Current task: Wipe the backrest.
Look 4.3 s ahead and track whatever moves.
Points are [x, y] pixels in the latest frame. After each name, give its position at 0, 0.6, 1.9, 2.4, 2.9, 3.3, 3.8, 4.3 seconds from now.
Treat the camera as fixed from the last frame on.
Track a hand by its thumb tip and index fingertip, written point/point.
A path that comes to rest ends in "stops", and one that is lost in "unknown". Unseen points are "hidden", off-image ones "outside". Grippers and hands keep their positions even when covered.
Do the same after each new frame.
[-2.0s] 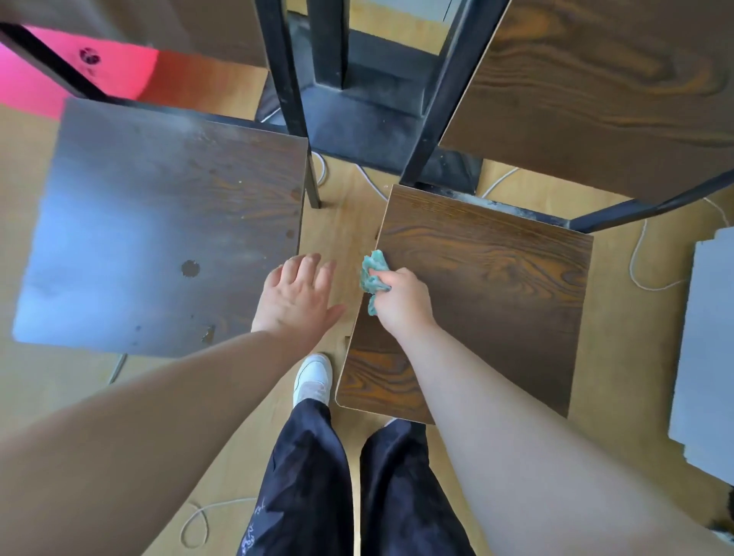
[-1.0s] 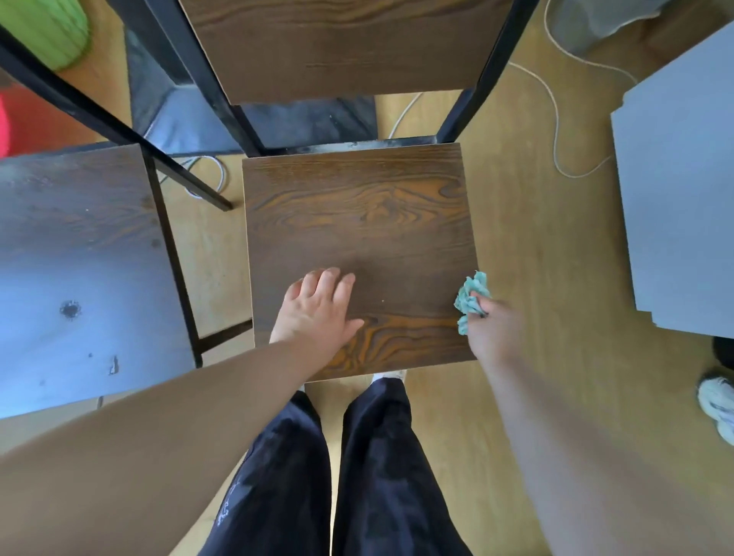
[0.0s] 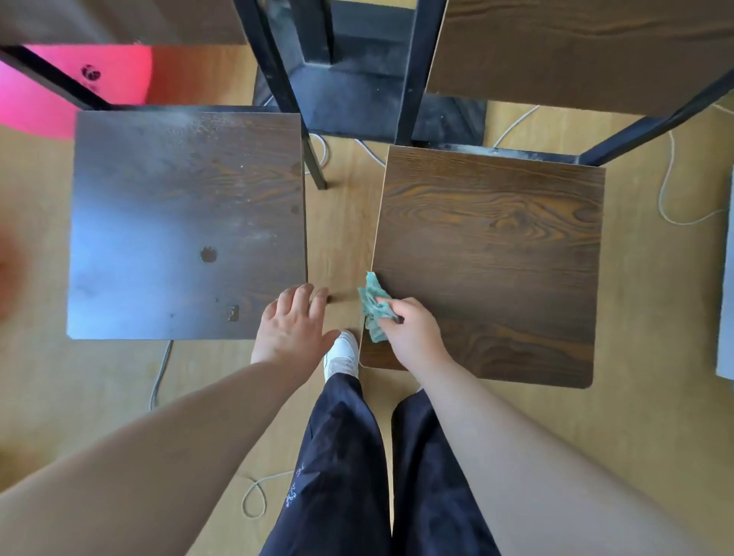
teal and white striped cleaning cloth: [375, 305] [590, 369] [383, 306] [556, 159] [555, 155] [538, 151] [528, 149] [467, 142]
left hand: [339, 325]/[322, 283] [453, 341]/[451, 295] [343, 300]/[327, 261] [466, 206]/[447, 161] [474, 184]/[454, 143] [483, 195]/[464, 155] [476, 200]/[457, 164] [443, 200]/[424, 166]
right hand: [383, 315]/[380, 300] [586, 372]/[593, 363] [385, 316]/[391, 299] [574, 166]/[567, 147] [589, 161]/[565, 146] [575, 147]/[552, 137] [541, 149]/[533, 149] [479, 136]/[467, 140]

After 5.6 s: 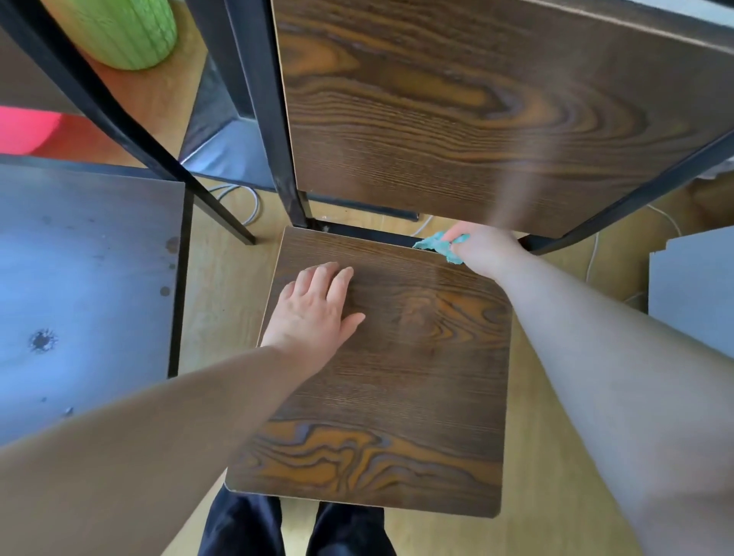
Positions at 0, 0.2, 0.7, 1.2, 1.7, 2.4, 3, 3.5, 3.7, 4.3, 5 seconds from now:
teal and white striped cleaning cloth: [442, 245] [432, 245] [323, 224] [337, 220] [452, 246] [363, 232] [325, 228] [307, 259] [299, 304] [332, 228] [308, 280]
left hand: [359, 307]/[345, 262] [352, 303]/[336, 259] [303, 289]/[285, 248] [321, 291]/[304, 248] [361, 298]/[344, 254] [319, 292]/[301, 248] [279, 292]/[260, 250] [269, 306]/[252, 261] [266, 319]/[248, 276] [250, 306]/[233, 258] [256, 319]/[241, 272]
right hand: [463, 238]/[443, 240] [447, 237]/[431, 240] [318, 224]/[312, 216] [343, 229]/[332, 216] [473, 244]/[458, 235] [368, 230]/[358, 224] [327, 220]/[321, 204] [320, 271]/[318, 246] [313, 316]/[310, 290] [342, 231]/[339, 199] [319, 288]/[313, 257]

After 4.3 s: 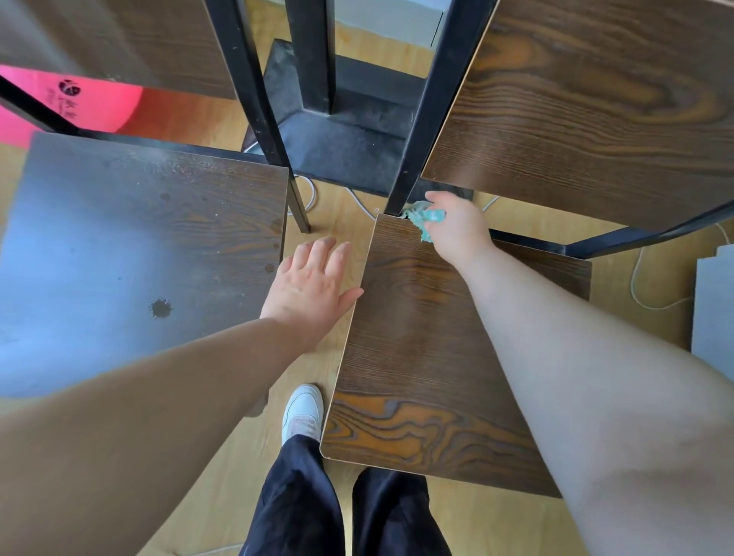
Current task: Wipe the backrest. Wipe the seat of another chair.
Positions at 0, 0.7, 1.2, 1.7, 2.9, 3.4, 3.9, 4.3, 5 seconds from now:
teal and white striped cleaning cloth: [423, 217] [403, 264] [379, 275] [342, 391] outside outside hidden outside [14, 232]
left hand: [357, 285]/[339, 240] [362, 297]/[345, 253] [342, 316]/[327, 269] [310, 402]/[297, 349] outside unknown
right hand: [434, 220]/[432, 189] [415, 272]/[408, 243] [393, 291]/[382, 273] [363, 407]/[341, 388] outside outside unknown

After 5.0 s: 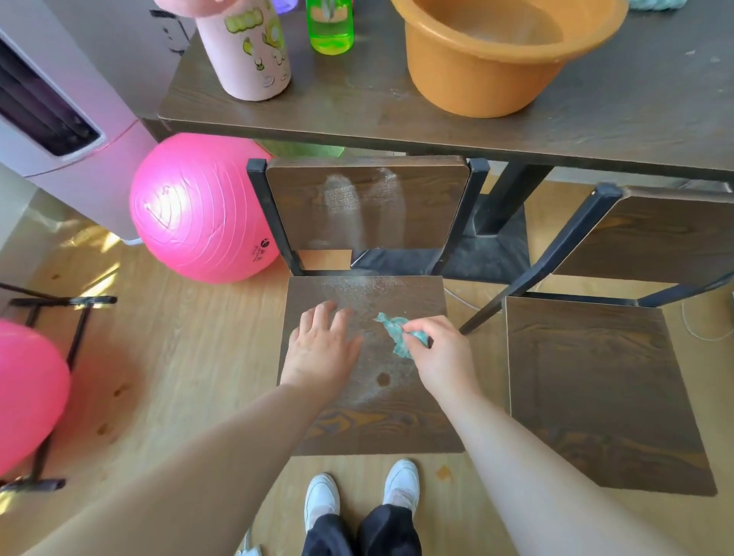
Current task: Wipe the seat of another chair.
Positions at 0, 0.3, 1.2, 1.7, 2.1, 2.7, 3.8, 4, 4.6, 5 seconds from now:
teal and white striped cleaning cloth: [400, 334] [392, 335] [375, 341] [374, 352] [364, 360] [366, 356] [368, 330] [366, 337] [372, 390] [370, 376]
left hand: [359, 331]/[347, 305] [361, 321]/[357, 321] [348, 331]/[349, 338] [327, 356]/[324, 364] [320, 369]/[319, 366] [313, 355]/[311, 364] [322, 311]/[323, 309] [317, 324]/[318, 322] [304, 392]/[303, 393] [318, 359]/[318, 356]
right hand: [409, 335]/[403, 331] [399, 336]/[396, 334] [411, 336]/[406, 336] [436, 364]/[431, 362] [421, 362]/[412, 360] [429, 346]/[422, 349] [417, 312]/[412, 305] [425, 324]/[421, 324] [444, 381]/[439, 381] [426, 349]/[423, 348]

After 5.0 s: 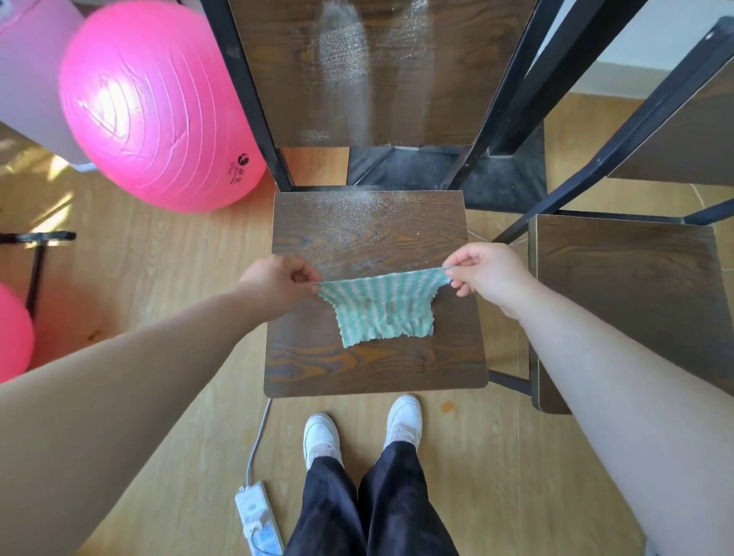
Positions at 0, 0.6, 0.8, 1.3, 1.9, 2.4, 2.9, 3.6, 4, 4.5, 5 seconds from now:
teal and white striped cleaning cloth: [383, 305] [387, 290] [387, 295] [387, 296] [386, 297] [378, 293] [348, 295] [356, 293] [398, 207] [342, 201] [271, 204]
left hand: [317, 286]/[318, 283] [325, 286]/[328, 286] [327, 307]/[328, 305] [336, 283]/[325, 264] [316, 286]/[291, 257] [308, 290]/[289, 258] [278, 297]/[261, 263] [291, 289]/[272, 258] [291, 256]/[268, 229] [268, 239]/[245, 214] [238, 247]/[212, 223]
right hand: [451, 271]/[447, 270] [450, 279]/[446, 277] [447, 303]/[441, 301] [447, 281]/[448, 275] [428, 279]/[432, 280] [422, 281]/[422, 280] [356, 302]/[359, 288] [366, 297]/[370, 278] [411, 206]/[421, 196] [346, 200]/[359, 194] [285, 203]/[285, 190]

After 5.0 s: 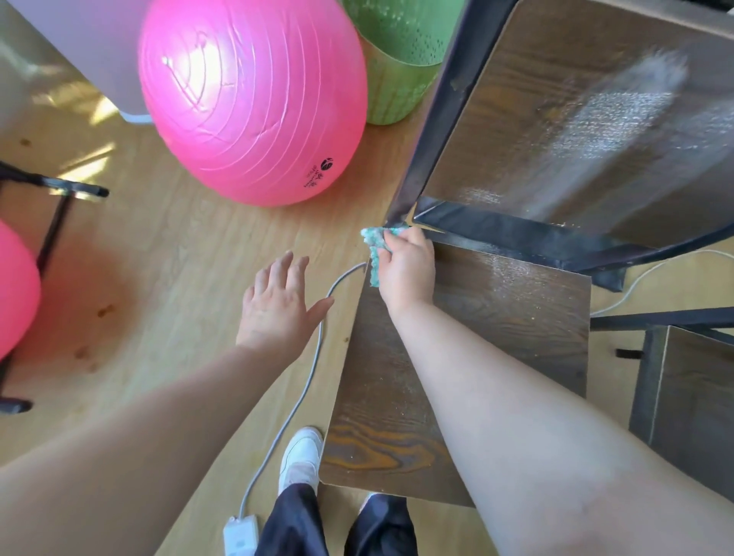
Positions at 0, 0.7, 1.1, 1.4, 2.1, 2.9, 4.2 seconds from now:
teal and white striped cleaning cloth: [377, 249] [355, 353] [335, 467] [385, 410] [430, 265] [364, 442] [491, 264]
left hand: [327, 293]/[299, 253] [327, 333]/[302, 288] [334, 348]/[313, 301] [359, 341]/[341, 293] [390, 296]/[383, 257] [358, 407]/[357, 360] [419, 296]/[416, 255]
right hand: [388, 246]/[389, 229] [366, 355]/[351, 334] [347, 490]/[329, 469] [387, 413]/[379, 393] [428, 266]/[428, 258] [367, 446]/[359, 433] [494, 268]/[489, 257]

